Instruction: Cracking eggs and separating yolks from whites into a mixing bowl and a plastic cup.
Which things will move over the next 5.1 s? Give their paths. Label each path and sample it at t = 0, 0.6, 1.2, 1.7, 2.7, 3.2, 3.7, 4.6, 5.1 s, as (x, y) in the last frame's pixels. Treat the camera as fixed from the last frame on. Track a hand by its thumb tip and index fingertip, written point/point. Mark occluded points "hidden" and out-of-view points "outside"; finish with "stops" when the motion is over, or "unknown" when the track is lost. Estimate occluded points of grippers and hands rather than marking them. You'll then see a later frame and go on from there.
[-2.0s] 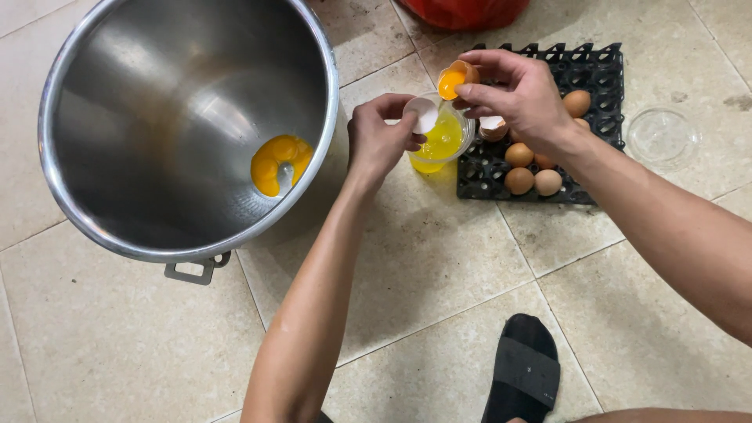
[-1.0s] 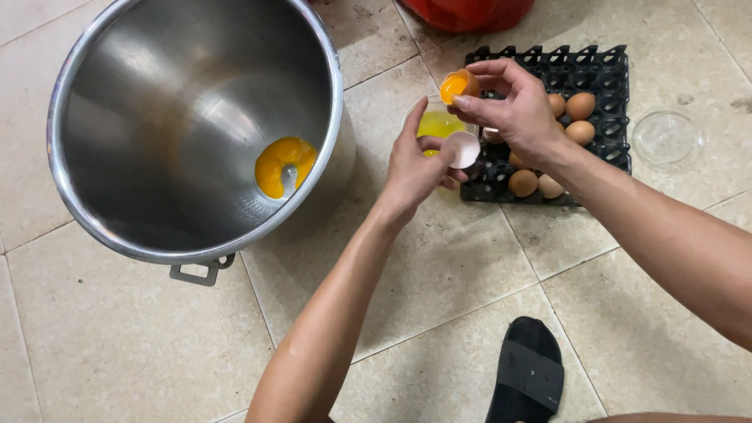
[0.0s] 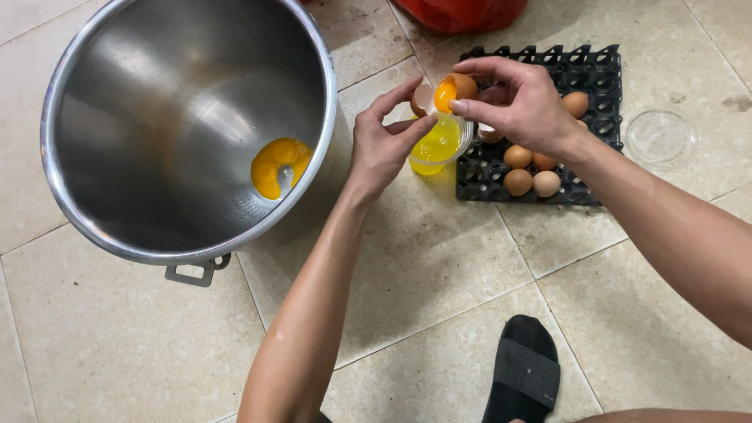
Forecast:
brown eggshell half: (423, 101) (425, 102) (429, 102) (416, 111) (424, 95) (427, 96) (427, 98) (259, 138) (350, 86)
brown eggshell half: (455, 92) (473, 84) (461, 92) (467, 81) (476, 94) (452, 143) (459, 159) (450, 133) (419, 142)
left hand: (435, 118)/(418, 72) (428, 119)/(417, 81) (438, 118)/(423, 78) (429, 123)/(422, 86) (427, 112)/(417, 74) (430, 113)/(418, 76) (425, 114)/(420, 75) (254, 154)/(258, 132) (356, 115)/(359, 54)
right hand: (460, 107)/(456, 71) (465, 106)/(462, 69) (463, 106)/(460, 72) (480, 90)/(471, 61) (461, 106)/(465, 65) (446, 155)/(464, 54) (454, 167)/(461, 70) (464, 128)/(455, 85) (416, 164)/(379, 79)

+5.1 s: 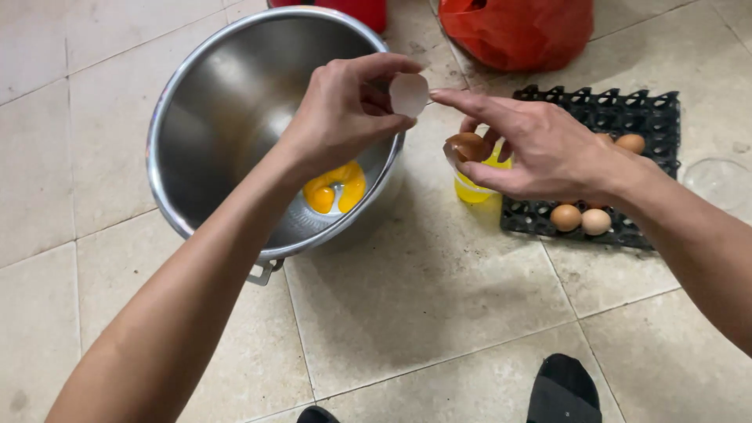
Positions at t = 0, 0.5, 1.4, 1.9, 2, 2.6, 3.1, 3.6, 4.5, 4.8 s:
brown eggshell half: (409, 94) (474, 115) (547, 138) (533, 140) (533, 140) (533, 140) (533, 140) hidden hidden hidden
brown eggshell half: (468, 148) (532, 163) (547, 145) (534, 148) (534, 148) (534, 148) (534, 148) hidden hidden hidden
brown egg: (617, 124) (617, 124) (617, 124) (594, 137) (587, 137) (253, 84) (380, 69) (569, 108) (553, 124) (550, 126)
left hand: (410, 121)/(419, 66) (470, 125)/(487, 110) (518, 132)/(515, 77) (371, 90)/(372, 47) (361, 93)/(362, 55) (356, 100)/(357, 79) (439, 96)/(443, 43) (525, 129)/(515, 92) (499, 123)/(490, 109) (487, 126)/(480, 106)
right hand: (463, 168)/(435, 89) (525, 178)/(490, 131) (544, 143)/(553, 109) (565, 135)/(591, 128) (567, 136)/(599, 123) (387, 101)/(385, 56) (470, 71)/(456, 47) (517, 126)/(506, 101) (525, 133)/(499, 118) (529, 139)/(502, 116)

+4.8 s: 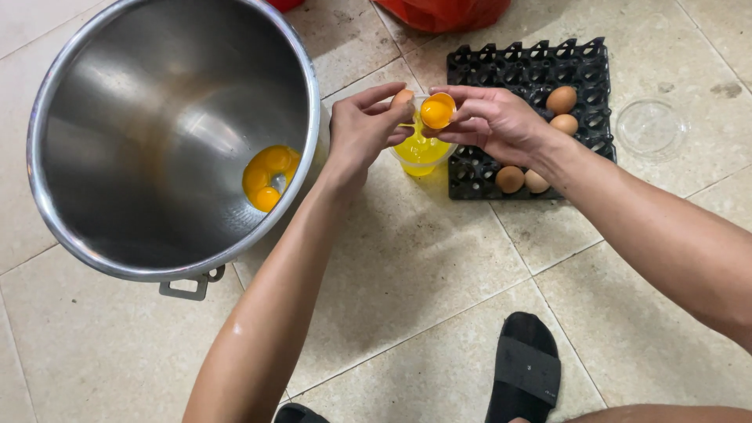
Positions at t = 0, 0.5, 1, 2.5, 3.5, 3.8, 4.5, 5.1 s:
brown egg: (437, 110) (435, 106) (433, 97) (442, 90) (447, 85) (448, 99) (446, 117) (424, 84)
brown eggshell half: (402, 101) (410, 112) (411, 112) (401, 115) (404, 95) (412, 85) (266, 126) (299, 47)
left hand: (411, 108)/(404, 87) (416, 123)/(409, 89) (406, 123)/(400, 97) (414, 123)/(403, 88) (398, 109)/(391, 82) (401, 100)/(396, 71) (256, 120)/(262, 102) (294, 69)/(287, 20)
right hand: (456, 118)/(429, 95) (455, 109)/(433, 85) (435, 115)/(430, 81) (458, 98)/(444, 70) (446, 102)/(435, 69) (447, 114)/(439, 69) (452, 121)/(441, 96) (428, 114)/(423, 77)

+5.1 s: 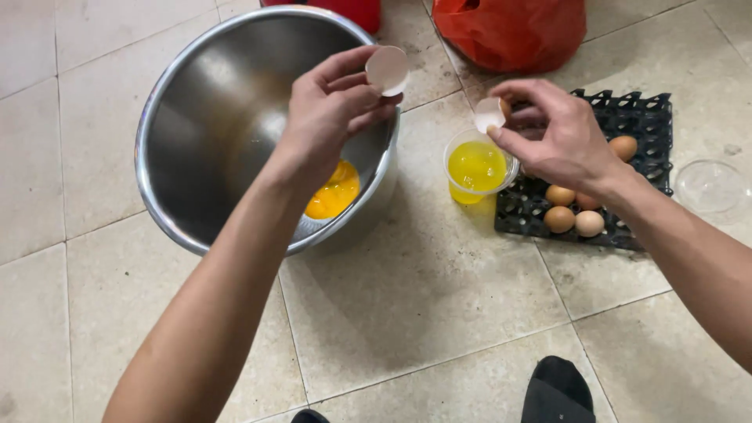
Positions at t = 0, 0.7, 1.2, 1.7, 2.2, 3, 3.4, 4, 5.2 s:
brown egg: (491, 114) (524, 159) (525, 164) (525, 164) hidden hidden hidden hidden hidden
brown eggshell half: (387, 69) (521, 152) (524, 157) (524, 157) hidden hidden hidden hidden hidden
brown egg: hidden hidden (557, 172) (481, 97) (403, 91) (496, 133) (494, 139) (502, 134) (501, 126)
left hand: (379, 87)/(379, 46) (470, 106)/(482, 72) (402, 93)/(409, 68) (352, 91)/(357, 71) (380, 116)/(383, 63) (516, 153)/(502, 116) (499, 140)/(482, 120) (476, 142)/(471, 112) (466, 146)/(467, 124)
right hand: (490, 141)/(489, 107) (527, 160)/(531, 134) (546, 192)/(557, 168) (483, 114)/(485, 71) (405, 111)/(398, 61) (507, 143)/(497, 118) (509, 145)/(490, 130) (520, 143)/(502, 118) (504, 144)/(494, 111)

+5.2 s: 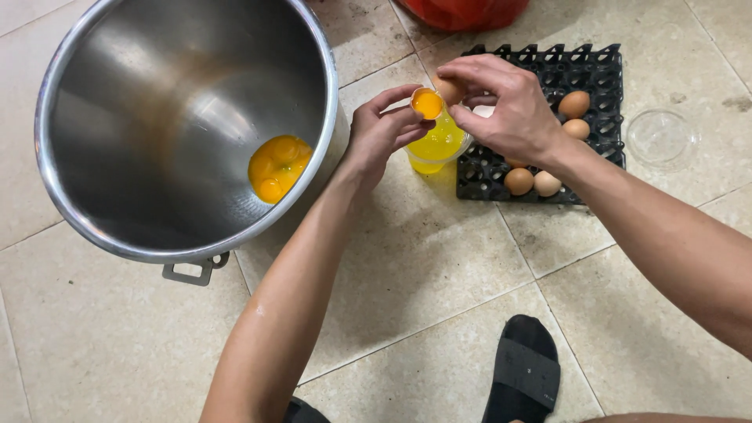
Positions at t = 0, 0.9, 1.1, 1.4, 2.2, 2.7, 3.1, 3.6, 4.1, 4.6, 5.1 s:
brown egg: (451, 87) (448, 91) (458, 82) (457, 84) (473, 81) (448, 142) (452, 145) (468, 140) (453, 116) stops
brown eggshell half: (427, 103) (423, 92) (414, 104) (425, 94) (425, 95) (425, 89) (426, 101) (430, 92) (317, 60) (257, 104) (418, 67)
left hand: (419, 111)/(420, 88) (434, 99)/(422, 76) (429, 97)/(421, 83) (428, 107)/(423, 77) (417, 94)/(423, 81) (410, 92)/(420, 75) (411, 96)/(421, 83) (412, 88)/(425, 75) (291, 45)/(316, 29) (262, 121)/(258, 108) (407, 99)/(424, 33)
right hand: (456, 107)/(443, 70) (465, 101)/(455, 69) (474, 92)/(463, 61) (470, 92)/(462, 61) (468, 101)/(467, 66) (448, 155)/(450, 58) (451, 156)/(449, 58) (462, 149)/(451, 85) (462, 124)/(440, 99) (459, 121)/(444, 99) (465, 139)/(420, 58)

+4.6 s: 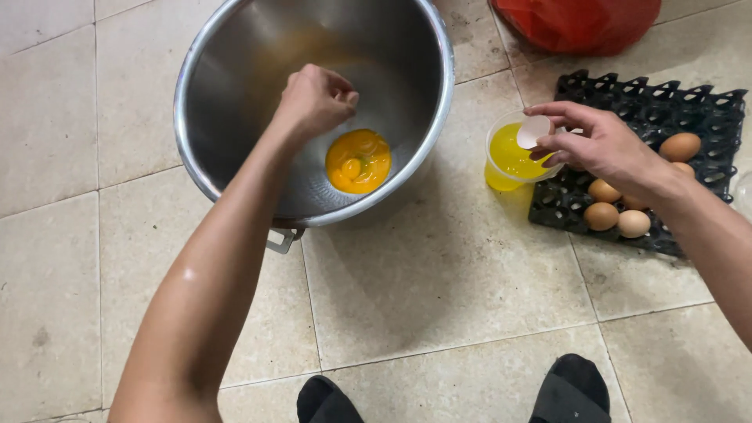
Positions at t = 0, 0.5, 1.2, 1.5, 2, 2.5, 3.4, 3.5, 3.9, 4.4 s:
brown egg: (535, 132) (556, 132) (581, 140) (568, 147) (595, 94) (588, 140) stops
brown eggshell half: (342, 94) (532, 75) (549, 95) (532, 93) (598, 81) (589, 133) stops
brown egg: (679, 147) (679, 147) (679, 147) (679, 147) hidden hidden (458, 58) (438, 63) (453, 47) (551, 71)
left hand: (343, 110)/(341, 99) (512, 106)/(540, 43) (544, 109)/(562, 81) (535, 97)/(545, 76) (567, 124)/(572, 79) (547, 130)/(542, 104) (404, 46)/(408, 28) (405, 51)/(408, 36) (426, 87)/(432, 30) (553, 84)/(551, 28)
right hand: (542, 137)/(528, 113) (559, 154)/(530, 67) (572, 166)/(552, 117) (564, 167)/(544, 136) (590, 101)/(602, 59) (606, 136)/(611, 111) (458, 85)/(466, 26) (442, 90)/(444, 35) (454, 79)/(455, 18) (559, 91)/(553, 45)

